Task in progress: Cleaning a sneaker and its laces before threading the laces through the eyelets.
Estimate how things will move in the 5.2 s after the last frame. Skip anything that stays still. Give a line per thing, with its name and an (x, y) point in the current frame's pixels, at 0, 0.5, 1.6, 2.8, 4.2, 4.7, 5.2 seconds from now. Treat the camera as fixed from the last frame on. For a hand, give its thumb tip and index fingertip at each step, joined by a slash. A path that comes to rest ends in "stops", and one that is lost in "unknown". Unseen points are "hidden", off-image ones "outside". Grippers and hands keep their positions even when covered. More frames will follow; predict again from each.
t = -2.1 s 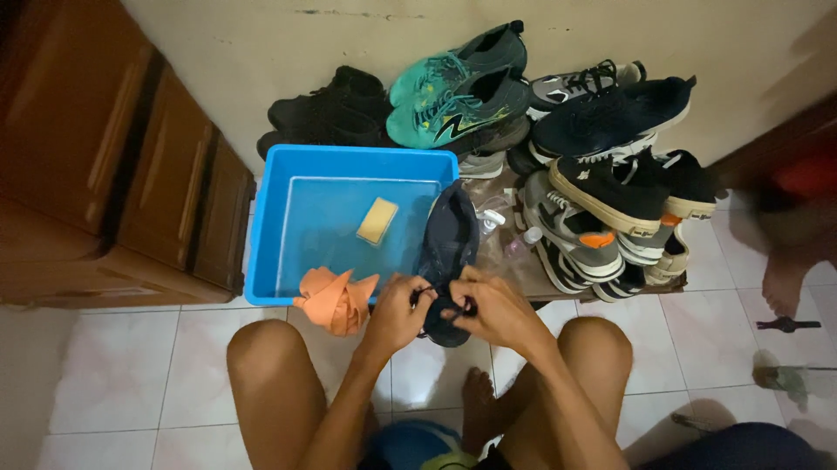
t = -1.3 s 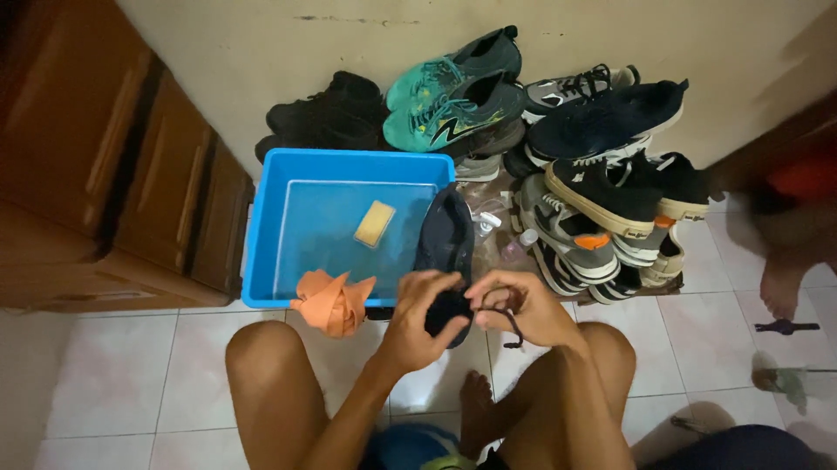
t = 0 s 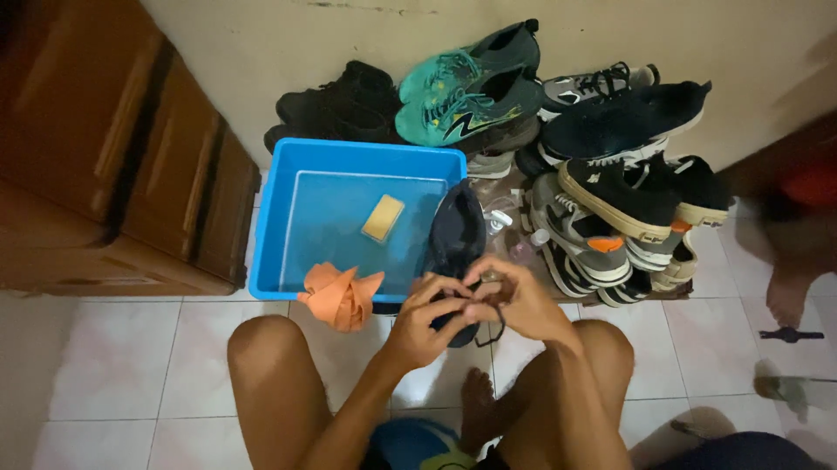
dark shoelace: (481, 313) (496, 287) (487, 296) (466, 287) (415, 261) (385, 263) (436, 289)
left hand: (476, 315)/(476, 311) (434, 330)/(425, 335) (458, 275)/(459, 273) (457, 279)/(459, 280) (385, 247)/(396, 263) (311, 242)/(322, 258) (425, 287)/(431, 305)
right hand: (464, 316)/(470, 285) (567, 237)/(562, 233) (504, 291)/(500, 300) (466, 294)/(461, 262) (454, 309)/(471, 269) (459, 314)/(473, 270) (464, 317)/(470, 239)

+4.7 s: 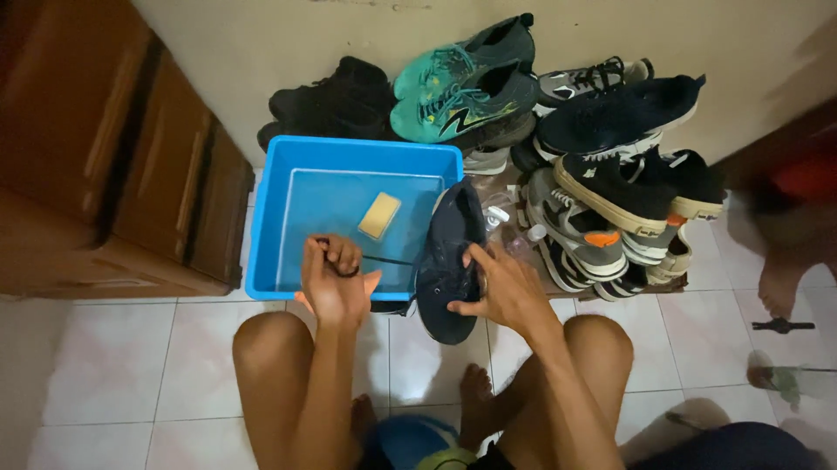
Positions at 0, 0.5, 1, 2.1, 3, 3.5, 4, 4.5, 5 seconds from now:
dark shoelace: (382, 261) (434, 287) (441, 305) (416, 296) (423, 279) (428, 271) (463, 273) (454, 269) (498, 261)
left hand: (308, 241)/(319, 257) (423, 285)/(429, 302) (431, 301)/(435, 304) (397, 265)/(428, 260) (427, 270)/(429, 271) (433, 261)/(435, 245) (450, 285)/(449, 252) (451, 294)/(449, 242) (450, 296)/(447, 242)
right hand: (457, 311)/(471, 267) (462, 314)/(467, 236) (458, 330)/(472, 324) (450, 276)/(449, 273) (453, 264)/(447, 258) (453, 265)/(451, 263) (497, 233)/(496, 237) (451, 269)/(456, 262) (537, 217)/(535, 223)

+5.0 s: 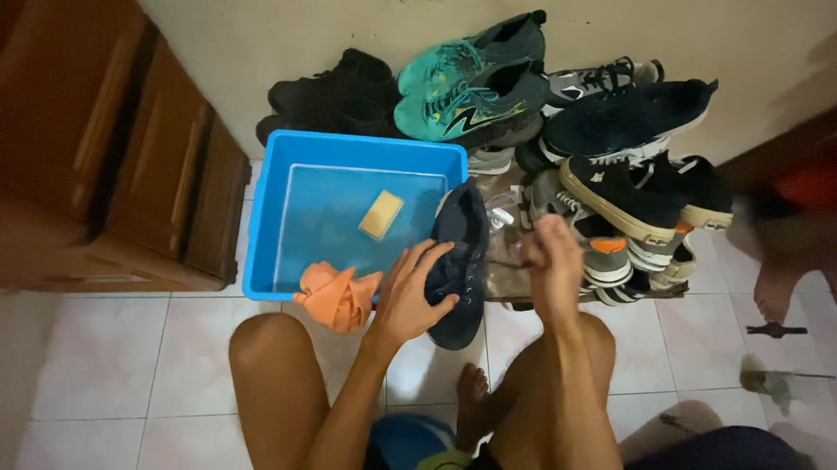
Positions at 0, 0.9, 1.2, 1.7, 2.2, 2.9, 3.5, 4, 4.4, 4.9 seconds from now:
dark shoelace: (504, 264) (473, 296) (460, 312) (448, 312) (469, 310) (481, 290) (489, 279) (474, 289) (486, 290) (480, 293)
left hand: (453, 298)/(451, 243) (443, 298)/(438, 248) (419, 296)/(418, 294) (435, 303)/(429, 284) (430, 291)/(435, 284) (432, 284)/(433, 305) (442, 302)/(418, 324) (441, 281)/(433, 288) (461, 266)/(461, 265) (461, 268)/(466, 270)
right hand: (545, 220)/(542, 226) (483, 305)/(476, 300) (500, 380)/(461, 333) (465, 329)/(460, 312) (501, 331)/(498, 340) (516, 276)/(514, 294) (545, 248)/(536, 251) (491, 278)/(477, 271) (495, 283)/(492, 283) (478, 281)/(480, 284)

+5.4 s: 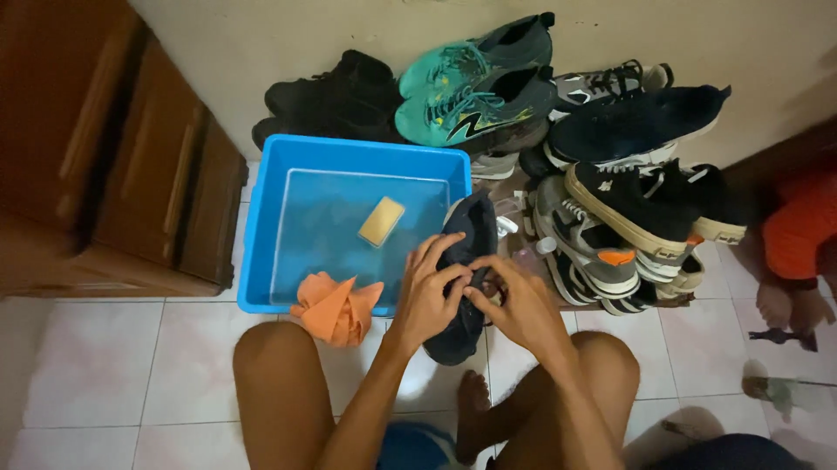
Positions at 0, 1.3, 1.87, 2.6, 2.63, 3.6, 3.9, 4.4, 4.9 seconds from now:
dark shoelace: (471, 285) (404, 252) (431, 271) (444, 286) (443, 284) (448, 284) (449, 284) (449, 280) (437, 266)
left hand: (467, 273)/(471, 280) (357, 235)/(359, 249) (447, 286)/(427, 266) (461, 292)/(456, 280) (455, 286)/(450, 275) (457, 300)/(454, 285) (455, 298)/(453, 282) (455, 300)/(457, 270) (436, 264)/(443, 268)
right hand: (470, 295)/(471, 270) (500, 255)/(483, 268) (496, 268)/(478, 258) (475, 258)/(477, 262) (477, 259)/(477, 263) (448, 241)/(474, 263) (469, 268)/(471, 257) (458, 244)/(470, 253) (452, 286)/(460, 275)

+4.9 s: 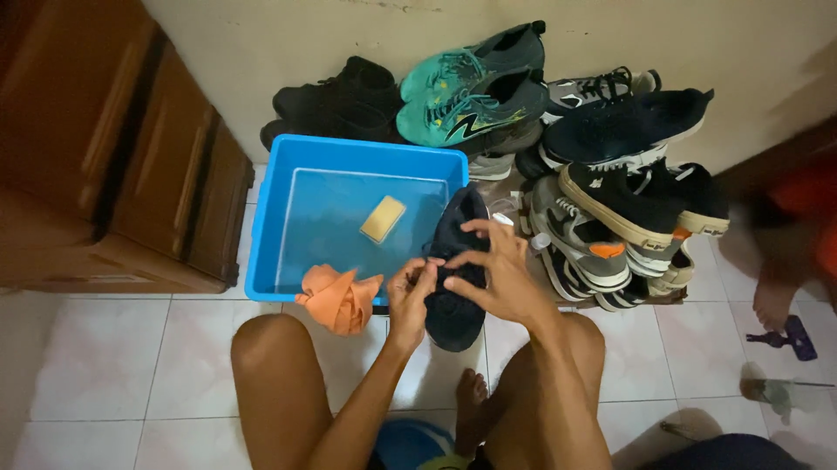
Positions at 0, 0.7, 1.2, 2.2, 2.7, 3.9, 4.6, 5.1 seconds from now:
dark shoelace: (432, 264) (432, 258) (457, 230) (448, 236) (501, 240) (510, 252) (444, 265) (439, 272)
left hand: (432, 263)/(438, 267) (437, 266)/(451, 263) (462, 291)/(451, 269) (438, 271)/(446, 271) (440, 274)/(448, 274) (429, 312)/(421, 240) (446, 270)/(444, 264) (437, 262)/(438, 264)
right hand: (446, 282)/(454, 272) (455, 284)/(453, 278) (477, 219)/(472, 217) (474, 236)/(481, 240) (557, 198)/(551, 222) (511, 287)/(547, 260) (456, 264)/(449, 260) (461, 257)/(461, 259)

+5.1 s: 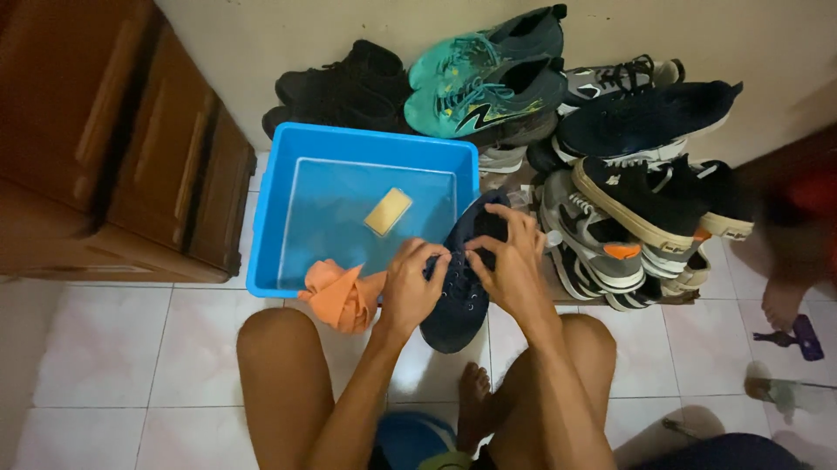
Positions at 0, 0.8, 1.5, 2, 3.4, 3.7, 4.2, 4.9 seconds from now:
dark shoelace: (447, 265) (482, 258) (475, 261) (486, 257) (484, 273) (491, 287) (498, 273) (508, 306)
left hand: (446, 254)/(446, 256) (464, 272)/(466, 241) (463, 273)/(466, 243) (458, 269)/(470, 239) (450, 267)/(443, 287) (492, 306)/(490, 280) (475, 302)/(453, 322) (474, 295)/(464, 284)
right hand: (471, 250)/(471, 252) (517, 238)/(517, 241) (492, 234)/(498, 241) (512, 230)/(506, 239) (519, 278)/(533, 295) (498, 293)/(504, 310) (527, 268)/(539, 267) (504, 282)/(508, 245)

